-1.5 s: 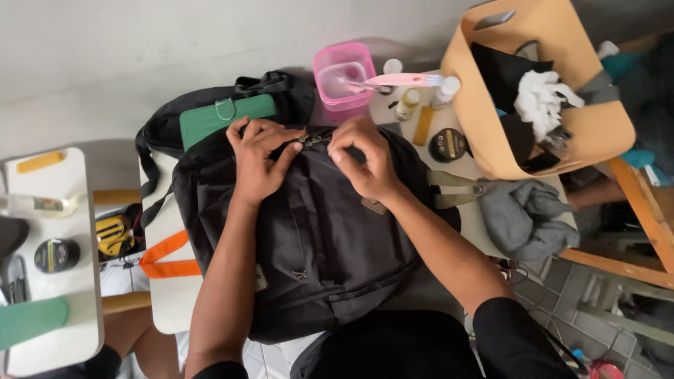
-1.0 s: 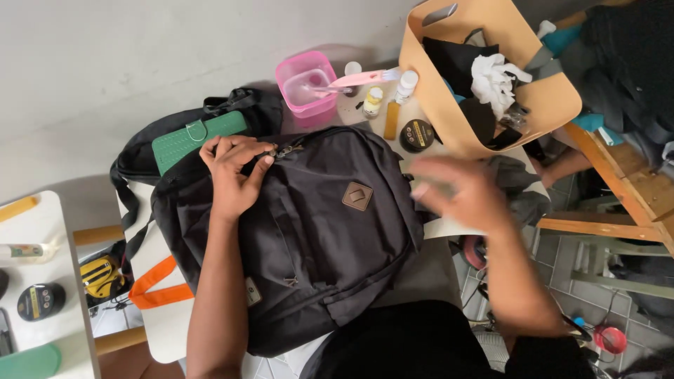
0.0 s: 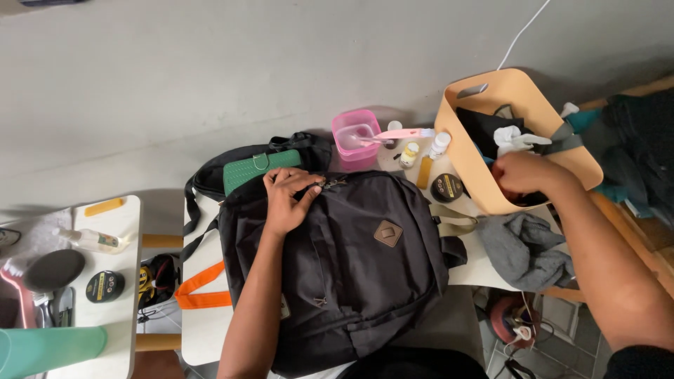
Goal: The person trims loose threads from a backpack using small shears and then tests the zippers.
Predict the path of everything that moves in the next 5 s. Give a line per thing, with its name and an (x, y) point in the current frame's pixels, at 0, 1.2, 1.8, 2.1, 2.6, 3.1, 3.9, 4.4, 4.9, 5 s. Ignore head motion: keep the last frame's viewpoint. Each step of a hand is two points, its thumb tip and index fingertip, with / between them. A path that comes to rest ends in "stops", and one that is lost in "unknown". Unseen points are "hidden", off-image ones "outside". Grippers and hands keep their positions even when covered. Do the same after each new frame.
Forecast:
crumpled white cloth: (515, 140) (539, 101) (551, 103) stops
round black pad with strap: (505, 179) (505, 179) (505, 179) (505, 179) (520, 189) (504, 136) (498, 158) (514, 144) (547, 153) (547, 153)
right hand: (496, 187)/(494, 186) (515, 154)/(509, 145) (529, 167)/(535, 174) (512, 202)/(522, 198) (506, 178)/(515, 180) (550, 134)/(546, 132) (542, 121)/(536, 120) (513, 154)/(519, 140) (504, 183)/(508, 185) (498, 176)/(497, 181)

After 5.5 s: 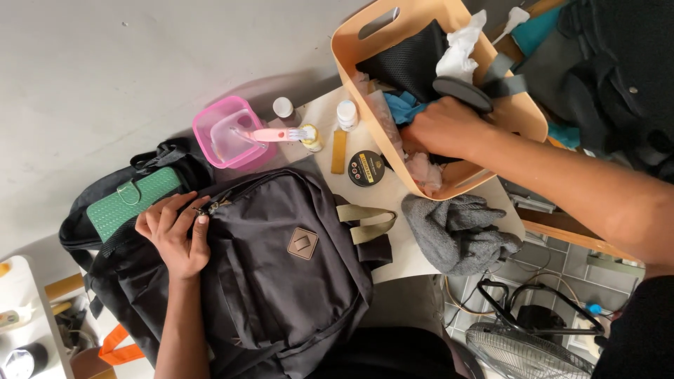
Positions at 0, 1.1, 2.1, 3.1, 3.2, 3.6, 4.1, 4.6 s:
small black thread snips: hidden hidden (487, 96) (225, 202) (223, 203) (228, 210) (251, 256) (251, 256)
left hand: (205, 214)/(208, 200) (204, 213)/(209, 197) (191, 218)/(194, 199) (183, 210)/(187, 209) (181, 210)/(185, 210) (183, 216)/(181, 215) (197, 219)/(187, 214) (197, 220)/(193, 223)
right hand: (415, 138)/(431, 144) (433, 141)/(438, 140) (506, 85)/(510, 72) (213, 211)/(193, 184) (212, 211)/(192, 184) (211, 225)/(199, 207) (203, 232)/(188, 219) (201, 237)/(200, 243)

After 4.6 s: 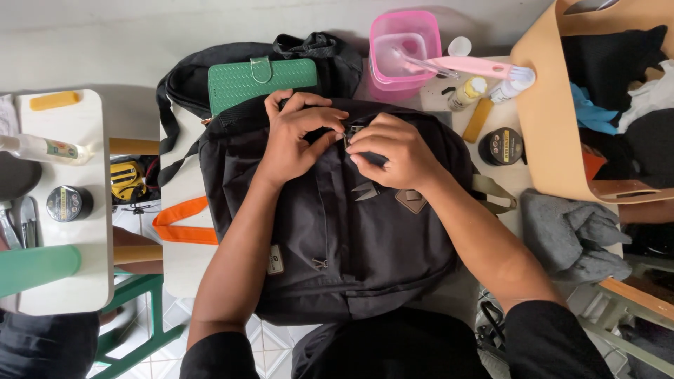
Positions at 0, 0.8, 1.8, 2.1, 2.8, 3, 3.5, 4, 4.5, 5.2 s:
left hand: (344, 128)/(342, 129) (344, 127)/(343, 121) (345, 125)/(341, 125) (346, 128)/(343, 125) (341, 124)/(335, 119) (336, 122)/(331, 119) (339, 123)/(338, 121) stops
right hand: (351, 147)/(347, 152) (361, 132)/(360, 138) (352, 131)/(349, 129) (352, 134)/(355, 133) (355, 121)/(343, 109) (347, 112)/(337, 108) (349, 119)/(345, 119) (351, 114)/(341, 112) (350, 119)/(347, 121) (349, 118)/(344, 118)

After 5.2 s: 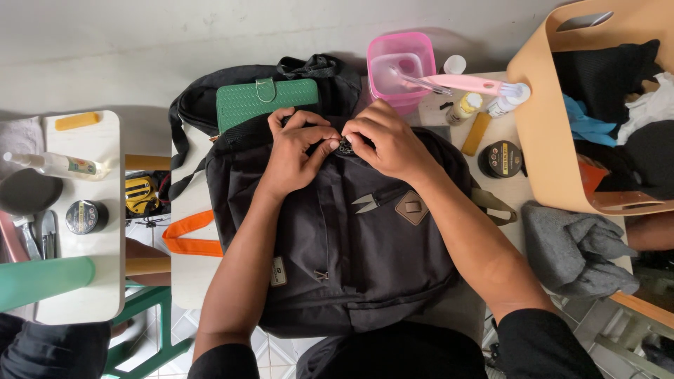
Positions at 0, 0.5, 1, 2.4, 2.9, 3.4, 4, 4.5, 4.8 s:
left hand: (339, 139)/(336, 139) (339, 139)/(336, 140) (346, 152)/(342, 145) (340, 151)/(340, 134) (346, 146)/(341, 137) (338, 138)/(335, 136) stops
right hand: (348, 133)/(343, 133) (348, 135)/(344, 138) (347, 150)/(351, 149) (350, 154)/(353, 153) (364, 144)/(376, 143) (370, 134)/(377, 140) (366, 139)/(377, 138) (369, 130)/(365, 134) (369, 129)/(368, 131)

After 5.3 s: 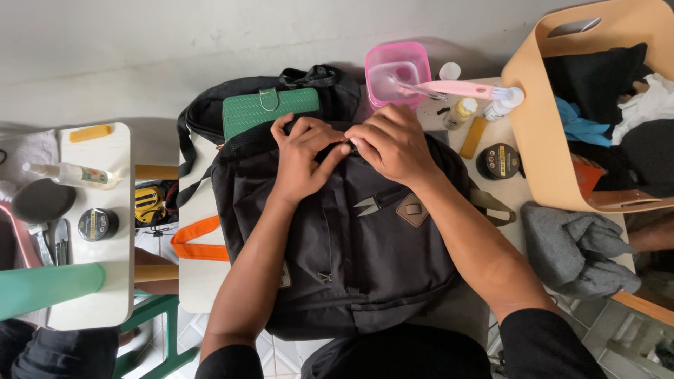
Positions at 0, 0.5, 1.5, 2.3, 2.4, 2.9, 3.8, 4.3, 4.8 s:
small black thread snips: (378, 202) (375, 203) (390, 132) (356, 138) stops
left hand: (348, 145)/(346, 141) (331, 133)/(339, 140) (340, 132)/(344, 138) (343, 135)/(343, 142) (343, 136)/(342, 144) (346, 137)/(344, 146) stops
right hand: (354, 135)/(350, 134) (386, 209)/(381, 192) (398, 148)/(386, 136) (363, 140)/(363, 145) (363, 141)/(363, 146) (359, 145)/(361, 151) (360, 143)/(364, 154) stops

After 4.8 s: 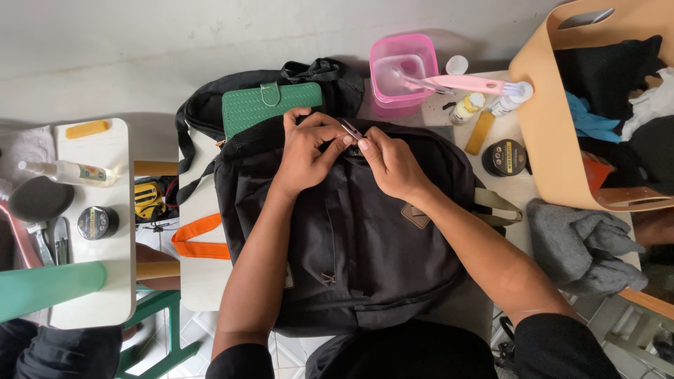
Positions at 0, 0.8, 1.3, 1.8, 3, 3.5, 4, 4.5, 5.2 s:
right hand: (365, 139)/(369, 155) (364, 135)/(367, 155) (364, 134)/(370, 156) (364, 135)/(366, 154) (373, 126)/(374, 152) (365, 136)/(374, 157) (365, 141)/(371, 155) (368, 137)/(374, 156) (369, 135)/(372, 156)

